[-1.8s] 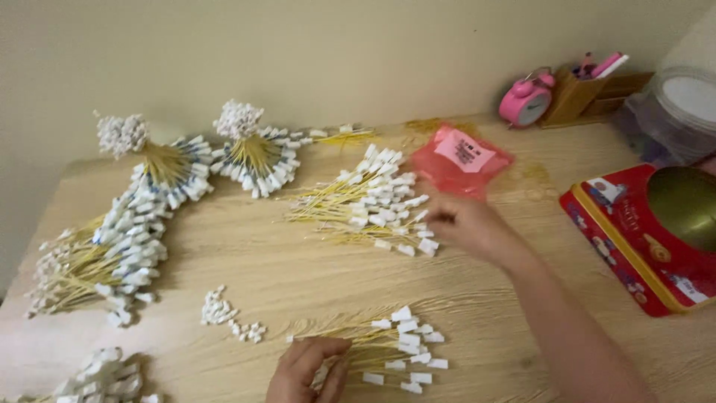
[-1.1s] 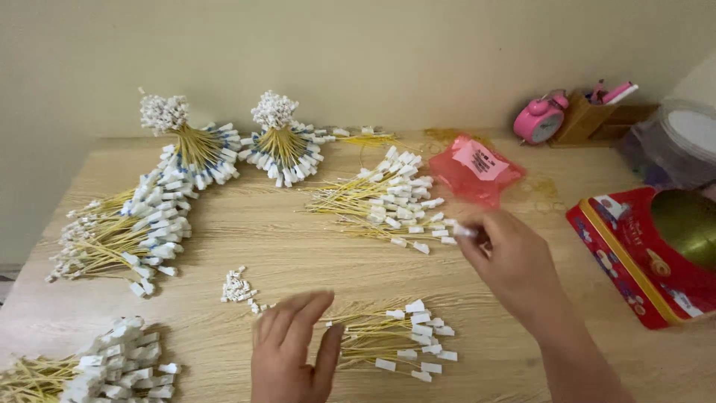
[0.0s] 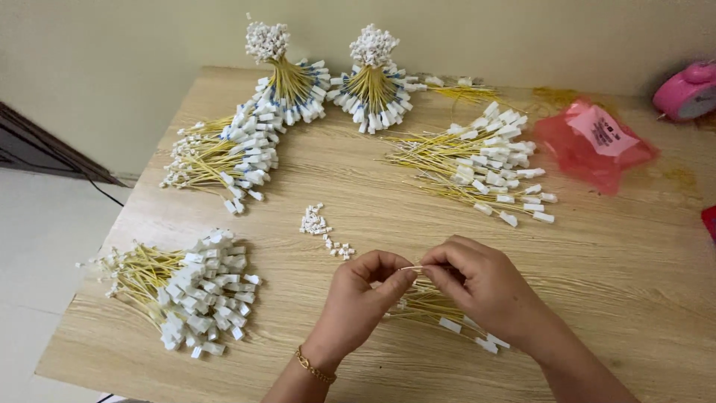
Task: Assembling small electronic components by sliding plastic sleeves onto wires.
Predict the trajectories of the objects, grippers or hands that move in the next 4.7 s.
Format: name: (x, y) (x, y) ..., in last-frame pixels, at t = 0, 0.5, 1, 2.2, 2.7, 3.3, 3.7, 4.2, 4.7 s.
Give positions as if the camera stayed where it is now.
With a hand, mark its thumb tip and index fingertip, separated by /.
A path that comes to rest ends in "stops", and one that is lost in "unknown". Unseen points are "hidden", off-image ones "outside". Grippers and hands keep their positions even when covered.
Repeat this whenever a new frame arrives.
yellow wire with white sleeve: (421, 268) (422, 267) (415, 266) (421, 267) (418, 281) (420, 272) (416, 265) (434, 271) (439, 273)
small white plastic connector: hidden hidden hidden hidden hidden hidden (381, 261) (409, 267) (410, 269)
left hand: (409, 274)/(411, 271) (396, 264)/(407, 268) (405, 269)/(401, 264) (397, 267)/(407, 264) (399, 285)/(405, 278) (352, 249)/(349, 249) (376, 256)/(378, 253) (400, 269)/(407, 261) (401, 270)/(407, 262)

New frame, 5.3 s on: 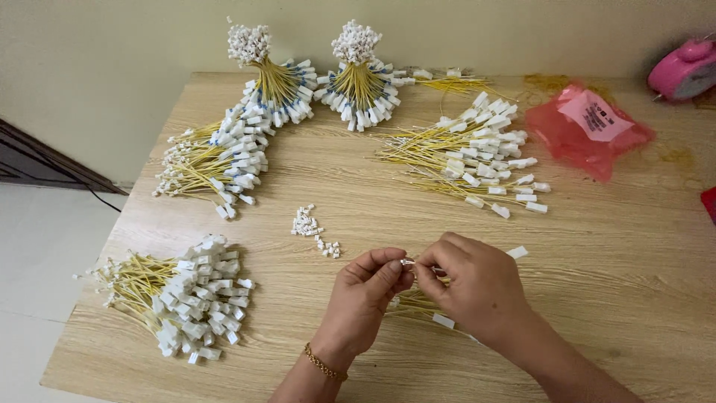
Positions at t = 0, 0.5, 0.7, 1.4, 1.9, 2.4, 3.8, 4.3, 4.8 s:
yellow wire with white sleeve: hidden hidden hidden (461, 194) (471, 265) (452, 251) (413, 274) (403, 322) (499, 277)
left hand: (396, 264)/(403, 256) (399, 267)/(406, 260) (401, 269)/(407, 262) (399, 274)/(405, 255) (449, 265)/(448, 252) (393, 255)/(393, 256) (396, 276)/(401, 271) (387, 322)/(384, 327) (329, 259)/(330, 246)
right hand: (417, 270)/(428, 266) (421, 271)/(425, 267) (420, 270)/(421, 266) (491, 211)/(501, 205) (486, 273)/(500, 258) (498, 263)/(513, 248) (422, 282)/(420, 277) (412, 327)/(416, 320) (510, 284)/(507, 280)

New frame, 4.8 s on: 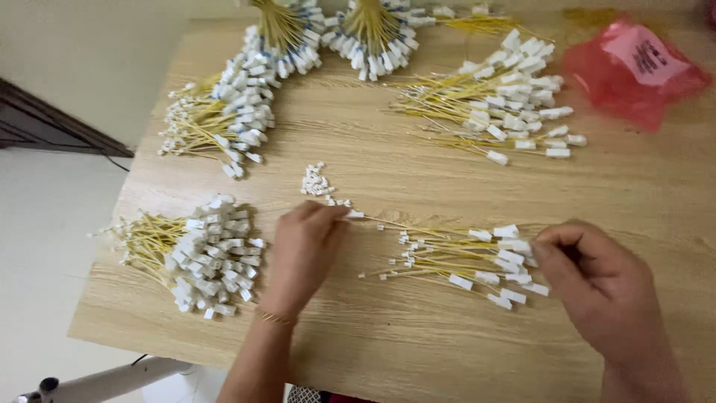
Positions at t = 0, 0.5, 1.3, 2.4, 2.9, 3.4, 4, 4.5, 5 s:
yellow wire with white sleeve: (530, 243) (498, 238) (449, 234) (447, 242) (447, 247) (444, 247) (444, 291) stops
yellow wire with white sleeve: (380, 221) (373, 237) (377, 252) hidden hidden hidden (376, 248) (388, 215) (441, 237)
small white plastic connector: hidden hidden hidden (416, 240) (421, 244) (423, 248) (418, 310) stops
left hand: (341, 222)/(342, 208) (357, 234)/(355, 220) (349, 209)/(346, 208) (404, 241)/(413, 229) (410, 246)/(418, 236) (409, 249)/(416, 239) (365, 249)/(359, 245) (409, 241)/(413, 234) (433, 255)/(425, 232)
right hand: (544, 251)/(540, 247) (508, 251)/(504, 246) (450, 244)/(449, 241) (441, 252)/(444, 247) (441, 255)/(447, 245) (435, 253)/(438, 250) (451, 267)/(447, 249) (432, 257)/(424, 237) (453, 249)/(456, 226)

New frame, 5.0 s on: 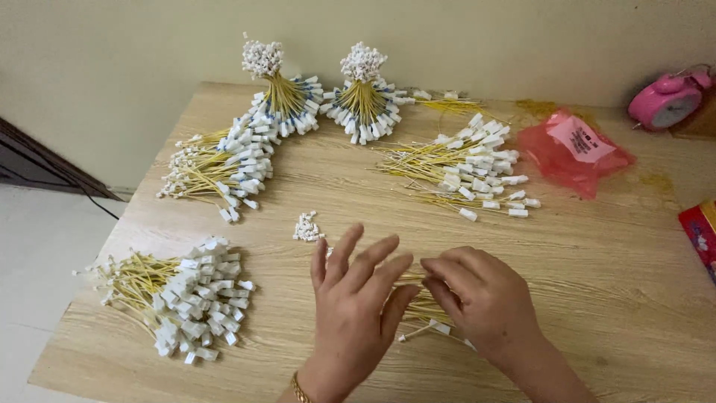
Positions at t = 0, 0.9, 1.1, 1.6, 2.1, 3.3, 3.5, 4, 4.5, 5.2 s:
yellow wire with white sleeve: hidden hidden hidden hidden hidden hidden hidden (434, 199) (434, 199) (441, 231)
left hand: (412, 284)/(405, 264) (398, 279)/(396, 273) (397, 279)/(401, 272) (395, 269)/(401, 263) (391, 286)/(387, 285) (385, 278)/(389, 272) (386, 279)/(391, 272) (390, 282)/(394, 276) (396, 285)/(400, 281) (412, 258)/(407, 229)
right hand: (428, 282)/(430, 261) (411, 280)/(416, 271) (416, 273)/(420, 270) (421, 266)/(422, 266) (418, 289)/(417, 283) (414, 282)/(413, 284) (414, 281)/(414, 285) (416, 285)/(420, 284) (413, 283)/(417, 279) (456, 241)/(461, 228)

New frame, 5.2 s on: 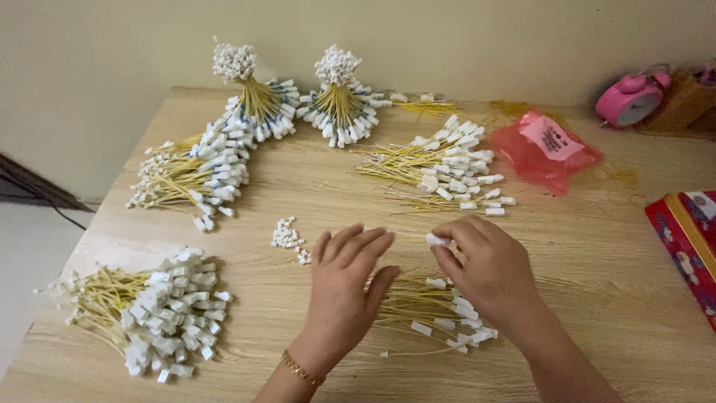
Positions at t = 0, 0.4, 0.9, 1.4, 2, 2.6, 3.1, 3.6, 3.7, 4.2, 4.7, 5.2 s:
yellow wire with white sleeve: (420, 240) (416, 265) (387, 280) (389, 281) (391, 292) (396, 282) (399, 281) (406, 285) stops
small white plastic connector: hidden hidden hidden hidden hidden hidden (371, 274) (388, 283) stops
left hand: (391, 267)/(386, 238) (371, 279)/(372, 275) (375, 287)/(379, 283) (375, 287)/(383, 282) (378, 299)/(380, 296) (321, 261)/(320, 257) (365, 277)/(368, 272) (377, 282)/(385, 284) (376, 280)/(385, 287) (373, 277)/(385, 279) (372, 282)/(383, 278) (373, 283)/(381, 271)
right hand: (435, 248)/(439, 236) (457, 275)/(460, 259) (392, 286)/(392, 278) (397, 285)/(395, 285) (396, 298)/(398, 293) (404, 284)/(403, 289) (405, 281)/(406, 287) (403, 285)/(404, 287) (403, 285)/(403, 286) (403, 285)/(405, 281) (405, 287)/(407, 287) (405, 288)/(406, 287)

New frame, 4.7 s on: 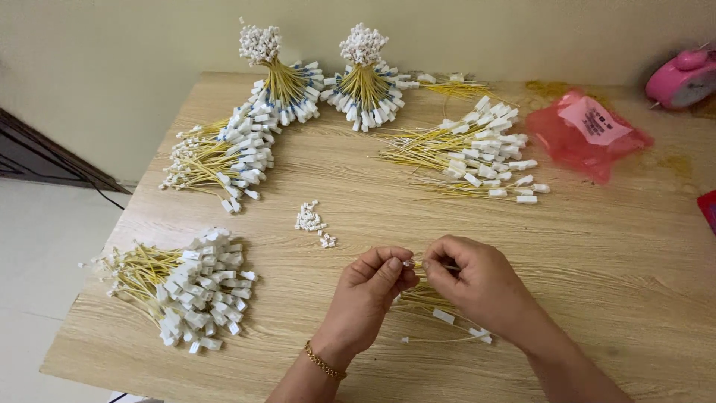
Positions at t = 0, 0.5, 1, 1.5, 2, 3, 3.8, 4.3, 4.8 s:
yellow wire with white sleeve: hidden hidden hidden hidden (462, 196) (461, 271) (416, 257) (414, 258) (423, 261)
left hand: (396, 260)/(407, 257) (397, 261)/(405, 250) (401, 262)/(404, 249) (406, 262)/(409, 248) (401, 261)/(400, 251) (447, 275)/(449, 267) (407, 263)/(410, 257) (396, 260)/(401, 259) (346, 250)/(345, 239)
right hand: (429, 267)/(431, 267) (429, 268)/(430, 267) (427, 270)/(433, 267) (428, 268)/(431, 267) (487, 212)/(493, 206) (478, 275)/(479, 256) (421, 262)/(420, 250) (420, 262)/(417, 260) (423, 263)/(428, 264)

